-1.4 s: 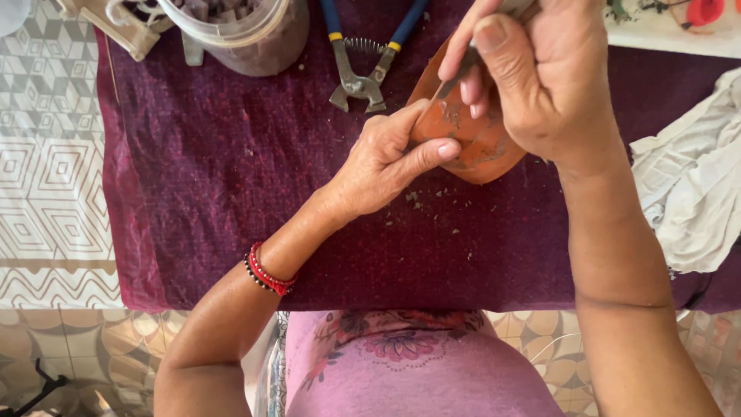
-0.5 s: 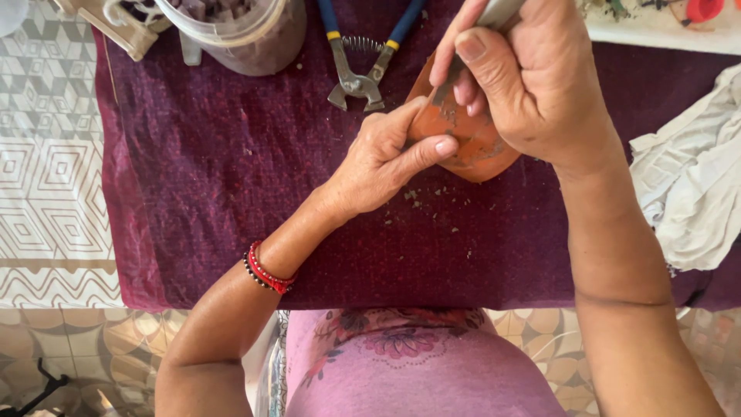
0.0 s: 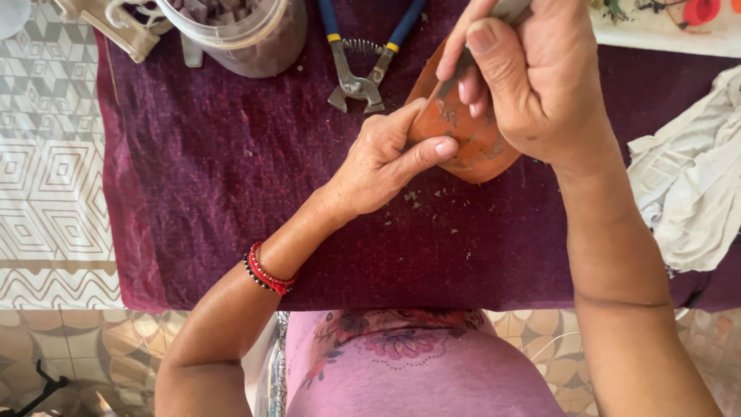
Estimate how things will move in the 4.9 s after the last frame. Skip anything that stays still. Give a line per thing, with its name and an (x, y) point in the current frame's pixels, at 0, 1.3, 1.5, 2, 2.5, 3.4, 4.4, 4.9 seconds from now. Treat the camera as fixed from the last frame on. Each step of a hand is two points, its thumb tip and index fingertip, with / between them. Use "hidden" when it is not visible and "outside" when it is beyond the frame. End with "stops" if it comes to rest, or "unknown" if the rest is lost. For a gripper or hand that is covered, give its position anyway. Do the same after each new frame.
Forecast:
grey utility knife: (498, 17) (487, 27) (477, 36) (478, 34) (483, 34) (491, 27) (485, 34) (478, 39)
left hand: (449, 143)/(443, 140) (447, 145)/(435, 145) (447, 145)/(435, 145) (446, 146)/(432, 148) (446, 145)/(431, 147) (448, 144)/(426, 151) (447, 145)/(433, 146) (447, 145)/(438, 144)
right hand: (468, 13)/(455, 61) (457, 30)/(451, 59) (450, 45)/(454, 43) (454, 43)/(456, 43) (456, 41)/(459, 45) (462, 32)/(464, 41) (460, 39)/(463, 37) (452, 48)/(457, 45)

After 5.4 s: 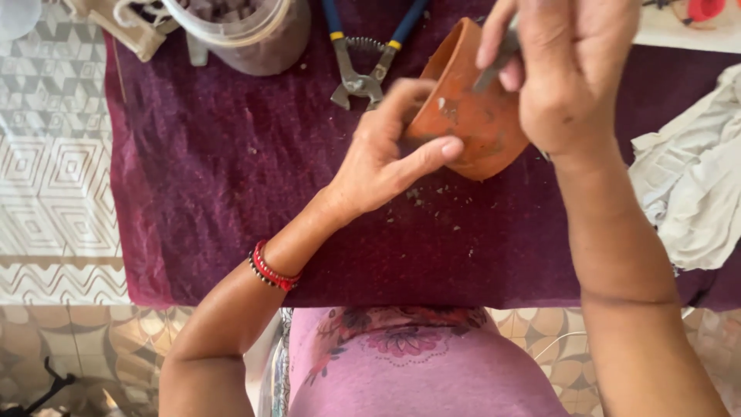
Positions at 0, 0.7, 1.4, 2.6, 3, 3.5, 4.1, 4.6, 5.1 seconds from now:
terracotta pot: (475, 103) (479, 107) (480, 105) (489, 102) (486, 94) (482, 92) stops
grey utility knife: (515, 28) (502, 48) (532, 24) (523, 15) (516, 14) (515, 26) (520, 20) (536, 5) outside
left hand: (457, 145)/(446, 97) (433, 101)/(436, 99) (474, 223)/(448, 178) (451, 151)/(429, 90) (443, 138)/(437, 109) (441, 133)/(440, 100) (443, 131)/(438, 102) stops
right hand: outside/(500, 32) outside/(492, 38) outside/(515, 29) outside/(492, 33) outside/(496, 33) outside/(496, 35) outside/(501, 30) (501, 0)/(502, 11) outside/(497, 27)

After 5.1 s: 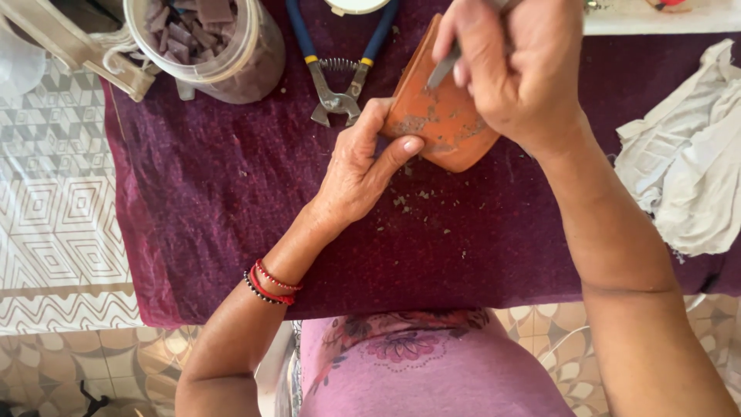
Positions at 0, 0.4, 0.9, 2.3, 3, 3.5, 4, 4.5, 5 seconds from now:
grey utility knife: (491, 6) (473, 14) (480, 9) (455, 39) (470, 7) (464, 36) (461, 44) (487, 1) (486, 2)
right hand: outside/(445, 40) (440, 14)/(448, 13) (445, 6)/(447, 33) outside/(446, 46) (444, 2)/(440, 58) outside/(449, 47) outside/(450, 42) outside/(449, 26) outside/(456, 38)

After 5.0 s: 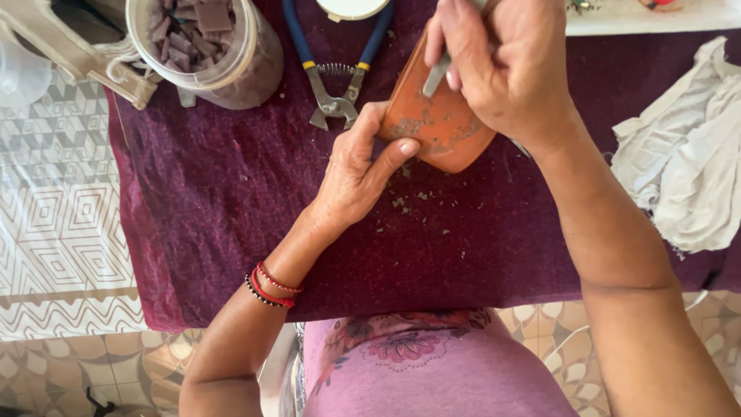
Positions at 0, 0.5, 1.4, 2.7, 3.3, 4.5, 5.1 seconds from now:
grey utility knife: (475, 7) (470, 5) (457, 37) (440, 41) (445, 45) (450, 53) (455, 37)
right hand: outside/(447, 42) outside/(440, 60) outside/(449, 40) outside/(428, 51) outside/(433, 34) (441, 2)/(435, 57) outside/(446, 43)

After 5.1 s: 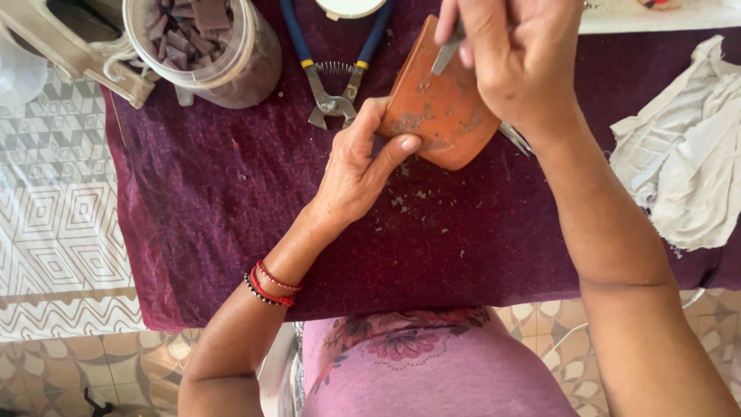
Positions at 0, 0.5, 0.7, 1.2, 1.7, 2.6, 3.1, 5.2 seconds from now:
grey utility knife: (456, 35) (455, 33) (453, 39) (471, 1) (458, 33) (449, 47) (455, 38) hidden
right hand: outside/(446, 40) outside/(445, 40) outside/(439, 44) outside/(432, 54) outside/(446, 39) outside/(436, 33) outside/(443, 40) (430, 32)/(489, 26)

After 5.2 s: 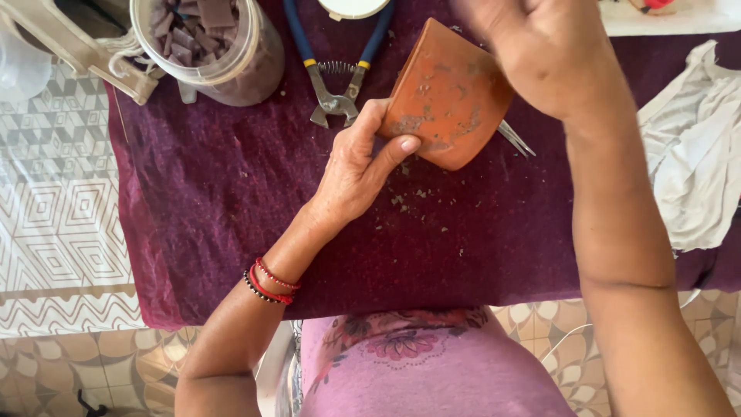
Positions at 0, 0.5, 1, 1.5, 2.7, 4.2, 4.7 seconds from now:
grey utility knife: hidden (467, 16) (491, 21) (461, 20) stops
right hand: (430, 37)/(486, 31) (411, 90)/(459, 39) (456, 68)/(480, 35) (380, 109)/(453, 35) (395, 90)/(464, 37) (408, 87)/(457, 31) (398, 98)/(450, 29)

